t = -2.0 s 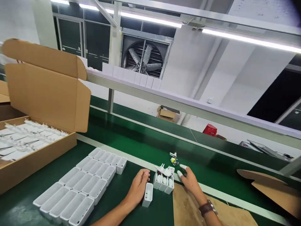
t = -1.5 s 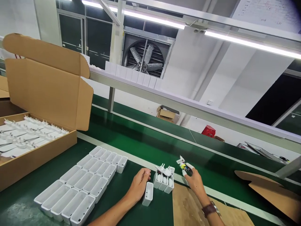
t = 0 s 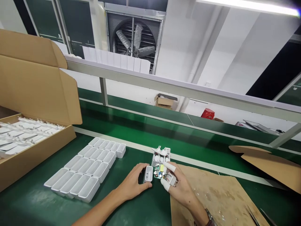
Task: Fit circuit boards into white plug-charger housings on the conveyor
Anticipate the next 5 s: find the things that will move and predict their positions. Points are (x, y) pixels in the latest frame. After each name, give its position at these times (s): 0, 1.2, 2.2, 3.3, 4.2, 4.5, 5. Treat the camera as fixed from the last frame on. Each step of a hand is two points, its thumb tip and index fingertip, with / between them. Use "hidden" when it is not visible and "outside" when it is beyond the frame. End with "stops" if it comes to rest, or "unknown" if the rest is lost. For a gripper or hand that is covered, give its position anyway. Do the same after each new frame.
white charger housing: (149, 175) (149, 175) (151, 179) (154, 176) (155, 178) (155, 178) (150, 176)
circuit board with white plug cap: (161, 171) (156, 174) (156, 179) (152, 172) hidden hidden hidden
left hand: (149, 184)/(150, 166) (150, 179)/(154, 165) (152, 185)/(156, 167) (147, 174)/(148, 159) (151, 185)/(149, 166) (151, 185)/(148, 165) (148, 182)/(147, 162)
right hand: (166, 180)/(163, 164) (163, 186)/(158, 167) (156, 188)/(157, 167) (155, 182)/(152, 172) (160, 175)/(151, 174) (159, 175)/(150, 176) (159, 176)/(154, 170)

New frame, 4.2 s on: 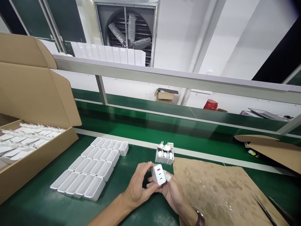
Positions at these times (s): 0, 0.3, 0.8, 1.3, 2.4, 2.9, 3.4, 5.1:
white charger housing: (159, 175) (158, 174) (154, 173) (149, 153) hidden hidden hidden hidden
bunch of white plug chargers: (165, 154) (165, 154) (165, 154) (165, 154) (157, 149) (156, 123) (154, 123) (121, 116)
white charger housing: (124, 148) (124, 148) (124, 148) (124, 148) (124, 148) hidden hidden (157, 168)
circuit board with white plug cap: (253, 152) (253, 152) (253, 152) (253, 152) (253, 152) (253, 152) (253, 152) (190, 142)
left hand: (155, 181)/(151, 163) (155, 182)/(150, 162) (152, 179)/(149, 159) (152, 158)/(142, 142) (157, 153)/(144, 137) (158, 127)/(148, 118) (157, 119)/(145, 111) (159, 181)/(158, 154)
right hand: (164, 171)/(155, 171) (163, 172)/(154, 172) (163, 172)/(157, 166) (177, 161)/(179, 153) (169, 173)/(166, 159) unknown

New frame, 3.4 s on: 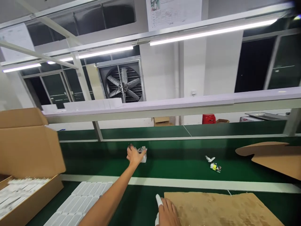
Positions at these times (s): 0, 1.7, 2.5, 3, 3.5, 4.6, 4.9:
bunch of white plug chargers: (140, 154) (91, 160) stops
circuit board with white plug cap: (214, 166) (172, 172) outside (135, 202) (144, 195) (129, 203) (128, 204)
left hand: (144, 149)/(132, 143) outside/(145, 194) outside/(146, 195) outside/(143, 192) outside/(147, 203) (145, 220)/(147, 199) (146, 220)/(148, 199)

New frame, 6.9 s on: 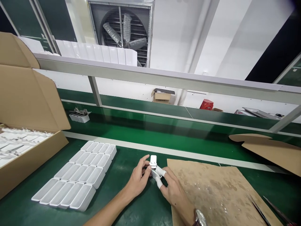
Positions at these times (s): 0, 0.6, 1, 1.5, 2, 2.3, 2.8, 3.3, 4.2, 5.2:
white charger housing: (156, 172) (156, 172) (157, 174) (157, 172) (158, 170) (160, 172) (150, 167) (141, 155) (148, 159) (162, 162)
circuit board with white plug cap: (154, 165) (154, 165) (154, 165) (155, 164) (163, 161) (158, 162) (151, 164) (142, 151) (149, 155) (165, 157)
left hand: (150, 165)/(150, 156) (157, 178)/(150, 157) (157, 180)/(154, 161) (159, 188)/(149, 155) (158, 184)/(152, 157) (156, 178)/(152, 159) (150, 173)/(146, 155) (144, 159)/(136, 148) (148, 165)/(145, 151) (172, 167)/(165, 152)
right hand: (162, 180)/(156, 176) (162, 173)/(156, 170) (161, 172)/(155, 171) (164, 178)/(157, 171) (162, 172)/(161, 166) (164, 171)/(158, 168) (169, 167)/(166, 161) (146, 200)/(141, 192) (174, 162)/(172, 159) (175, 168)/(168, 160)

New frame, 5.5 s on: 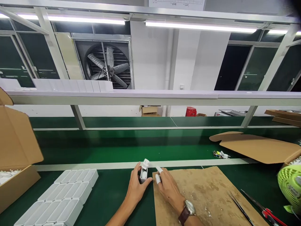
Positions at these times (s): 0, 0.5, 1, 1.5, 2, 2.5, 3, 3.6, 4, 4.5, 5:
white charger housing: (70, 212) (70, 212) (70, 212) (87, 217) (104, 221) (132, 190) (132, 191) (132, 192) (132, 195) (131, 194) (133, 195)
circuit board with white plug cap: (219, 154) (219, 154) (219, 154) (219, 154) (219, 154) (219, 154) (178, 157) (136, 203) (117, 202) (98, 197) (110, 189)
left hand: (149, 178)/(141, 163) (147, 176)/(140, 162) (148, 183)/(142, 166) (76, 225)/(76, 212) outside (135, 197)/(132, 175) (134, 200)/(132, 175) (135, 205)/(133, 178) (133, 208)/(132, 179) (129, 204)/(128, 178) (130, 202)/(132, 178)
right hand: (160, 178)/(155, 171) (154, 187)/(153, 178) (161, 189)/(152, 180) (158, 191)/(155, 187) (158, 189)/(153, 184) (155, 185)/(151, 177) (183, 156)/(183, 153) (164, 204)/(158, 187) (156, 197)/(150, 181) (145, 202)/(141, 183) (146, 204)/(140, 183)

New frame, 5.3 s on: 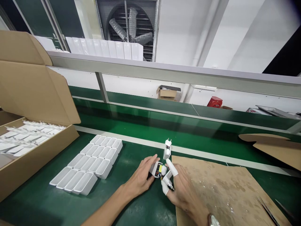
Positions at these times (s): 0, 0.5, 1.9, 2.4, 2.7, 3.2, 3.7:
circuit board with white plug cap: (161, 170) (162, 171) (157, 163) (156, 163) (156, 163) (156, 170) (157, 168)
left hand: (152, 174)/(157, 155) (153, 175)/(158, 156) (158, 171)/(153, 153) (153, 164)/(152, 153) (152, 163)/(152, 153) (160, 179)/(151, 152) (153, 164)/(150, 152)
right hand: (168, 179)/(168, 160) (168, 179)/(167, 160) (166, 176)/(158, 169) (164, 176)/(159, 170) (164, 176)/(159, 168) (166, 177)/(165, 163) (160, 179)/(161, 163)

